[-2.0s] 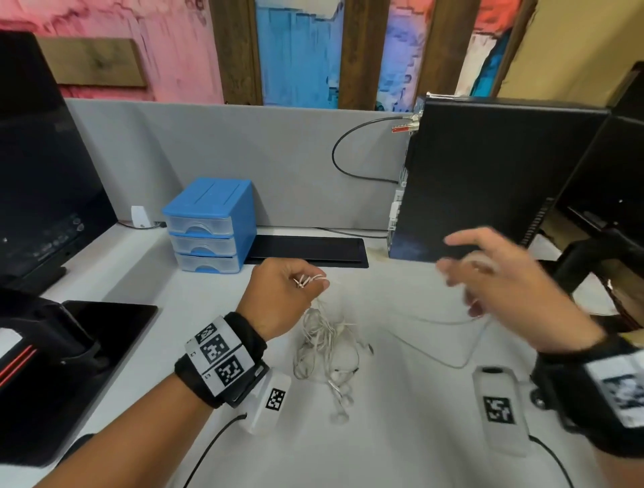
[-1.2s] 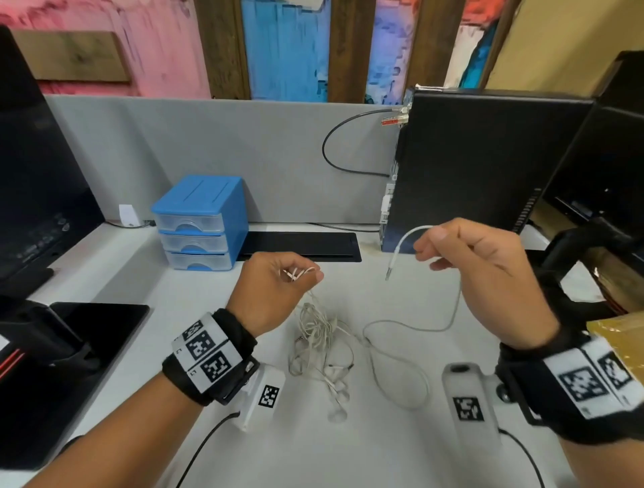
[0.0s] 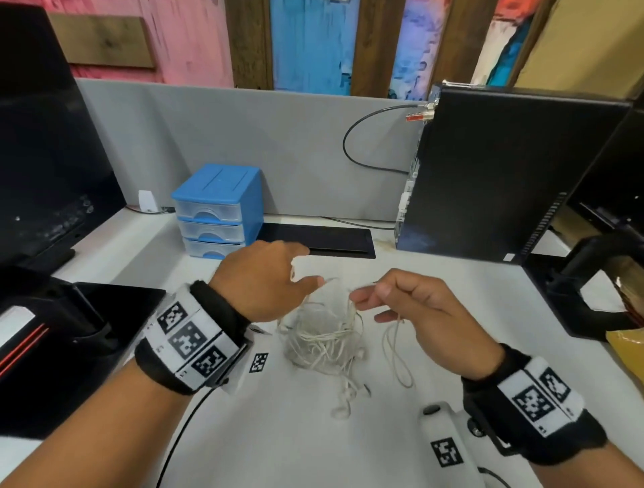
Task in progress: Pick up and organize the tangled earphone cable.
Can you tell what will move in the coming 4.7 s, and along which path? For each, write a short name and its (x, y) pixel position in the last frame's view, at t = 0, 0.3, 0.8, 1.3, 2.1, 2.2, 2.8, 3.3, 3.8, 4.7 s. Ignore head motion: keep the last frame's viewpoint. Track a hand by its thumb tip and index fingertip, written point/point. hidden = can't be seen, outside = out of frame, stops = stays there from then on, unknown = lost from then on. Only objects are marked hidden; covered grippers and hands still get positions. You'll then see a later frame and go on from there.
tangled bundle of white earphones: (324, 337) (354, 332) (325, 337) (299, 321) (386, 340) (387, 337) (376, 310) (354, 298) (350, 288) (354, 293)
left hand: (327, 273)/(313, 244) (381, 333)/(385, 282) (338, 312)/(330, 317) (349, 286)/(337, 300) (371, 280)/(378, 283) (374, 282)/(380, 285) (390, 322)/(387, 318) (378, 294)/(365, 290) (364, 277)/(360, 269) (356, 255)/(368, 249)
right hand: (382, 287)/(371, 308) (409, 270)/(391, 295) (582, 183)/(560, 200) (415, 273)/(419, 283) (386, 282)/(380, 297) (390, 280)/(384, 295) (490, 208)/(478, 221) (466, 234)/(452, 240) (412, 271)/(410, 230) (412, 262)/(410, 274)

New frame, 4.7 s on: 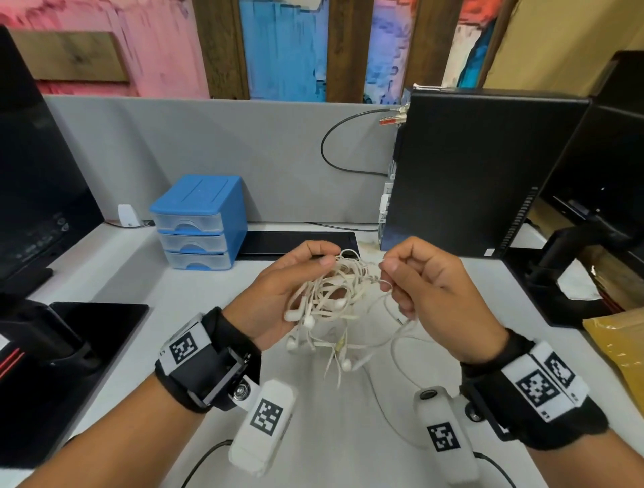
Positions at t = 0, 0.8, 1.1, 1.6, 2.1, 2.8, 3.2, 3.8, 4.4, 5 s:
tangled bundle of white earphones: (332, 297) (345, 306) (340, 319) (341, 310) (359, 307) (361, 312) (363, 312) (372, 310) (388, 306) (384, 306)
left hand: (330, 260)/(343, 253) (356, 312)/(359, 270) (361, 292)/(364, 264) (351, 298)/(356, 259) (350, 279)/(359, 262) (337, 270)/(346, 249) (325, 262)/(341, 250) (334, 283)/(342, 280) (326, 257)/(324, 289) (349, 283)/(353, 293)
right hand: (387, 263)/(386, 275) (371, 280)/(359, 276) (376, 281)/(369, 285) (375, 277)/(367, 284) (398, 259)/(389, 268) (388, 269)/(379, 274) (390, 267)/(382, 272) (401, 258)/(391, 261) (419, 245)/(409, 249) (411, 250)/(401, 255)

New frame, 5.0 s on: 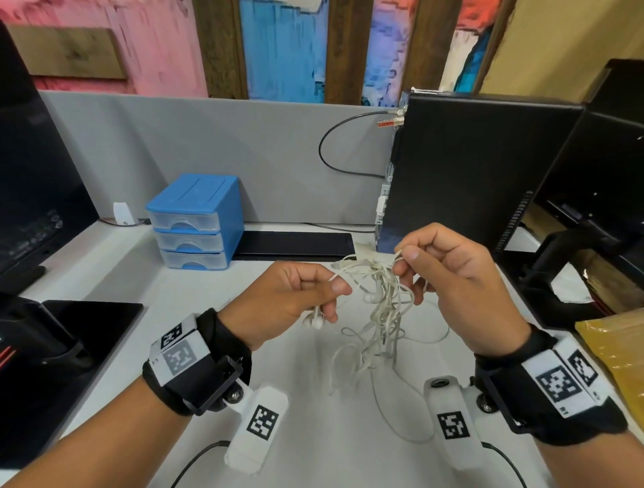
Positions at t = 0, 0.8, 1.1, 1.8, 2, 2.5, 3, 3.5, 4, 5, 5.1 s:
tangled bundle of white earphones: (380, 307) (362, 325) (362, 332) (383, 350) (380, 351) (362, 311) (343, 303) (353, 311) (352, 307) (353, 324) (353, 329)
left hand: (346, 283)/(350, 294) (358, 300)/(359, 259) (353, 295)/(366, 286) (363, 321)/(368, 317) (360, 318)/(374, 315) (341, 275)/(356, 254) (344, 274)/(349, 247) (357, 283)/(366, 259) (356, 292)/(364, 272) (347, 280)/(348, 268) (346, 280)/(347, 268)
right hand: (408, 251)/(398, 256) (380, 272)/(371, 281) (381, 267)/(375, 273) (375, 274)/(367, 280) (374, 275)/(367, 278) (381, 262)/(375, 263) (347, 292)/(347, 293) (382, 258)/(376, 268) (375, 285)/(370, 293) (394, 278)/(401, 256) (404, 272)/(405, 259)

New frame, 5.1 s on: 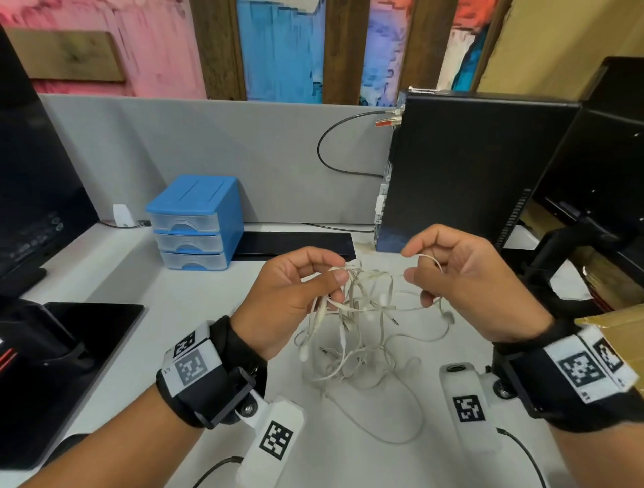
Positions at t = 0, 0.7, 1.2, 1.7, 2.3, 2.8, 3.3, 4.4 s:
tangled bundle of white earphones: (352, 327) (355, 348) (339, 333) (338, 329) (329, 335) (332, 335) (329, 345) (334, 356)
left hand: (345, 279)/(346, 266) (356, 309)/(347, 316) (345, 286)/(340, 278) (340, 282)/(340, 271) (344, 273)/(333, 271) (345, 280)/(331, 281) (341, 292)/(335, 287) (352, 297)/(349, 293)
right hand: (403, 270)/(404, 257) (405, 254)/(400, 255) (378, 287)/(375, 291) (370, 289)/(367, 282) (348, 301)/(354, 287) (349, 295)/(352, 285) (343, 300)/(337, 299) (400, 251)/(394, 258)

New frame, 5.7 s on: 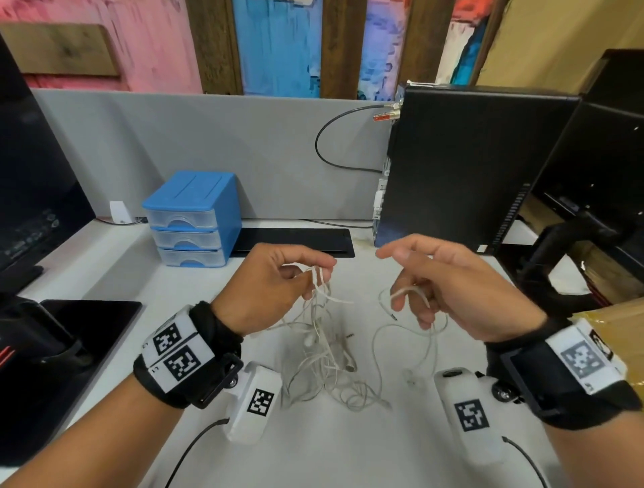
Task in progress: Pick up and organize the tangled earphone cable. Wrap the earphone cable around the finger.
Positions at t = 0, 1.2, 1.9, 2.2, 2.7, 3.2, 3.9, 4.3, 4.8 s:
tangled bundle of white earphones: (324, 352) (344, 301) stops
single white earphone cable: hidden (351, 179) (355, 23) (363, 32) (434, 19) (386, 165) (352, 283) (355, 284) (321, 303)
left hand: (322, 272)/(334, 264) (360, 213)/(365, 219) (332, 45)/(342, 54) outside (386, 136)/(351, 34) (366, 184)/(371, 203) (346, 261)/(344, 289) (354, 300)/(353, 313) (327, 260)/(339, 263)
right hand: (394, 251)/(376, 257) (354, 117)/(365, 137) (392, 186)/(383, 199) (333, 193)/(328, 190) (405, 11)/(381, 26) (412, 149)/(389, 157) (363, 280)/(358, 290) (372, 273)/(366, 277) (316, 336)/(328, 365)

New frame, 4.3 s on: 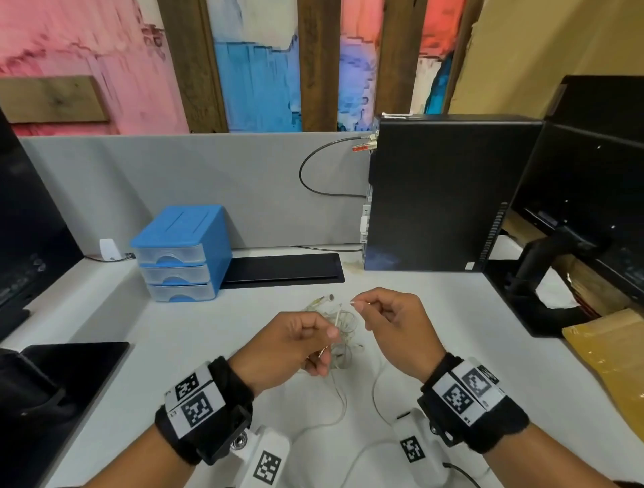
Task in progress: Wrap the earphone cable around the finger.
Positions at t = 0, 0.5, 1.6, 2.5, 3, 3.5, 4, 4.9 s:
single white earphone cable: (340, 314) (305, 336) (311, 310) (343, 311) (315, 295) (325, 315) (321, 329) (339, 308)
left hand: (340, 331)/(339, 344) (310, 292)/(322, 294) (310, 295)/(323, 288) (330, 307)/(356, 312) (311, 292)/(327, 307) (315, 291)/(342, 313) (332, 309)/(342, 315) (328, 308)/(352, 318)
right hand: (357, 301)/(351, 306) (302, 371)/(315, 401) (317, 359)/(325, 389) (365, 283)/(354, 300) (309, 355)/(295, 379) (334, 326)/(320, 348) (316, 354)/(314, 381) (375, 273)/(357, 296)

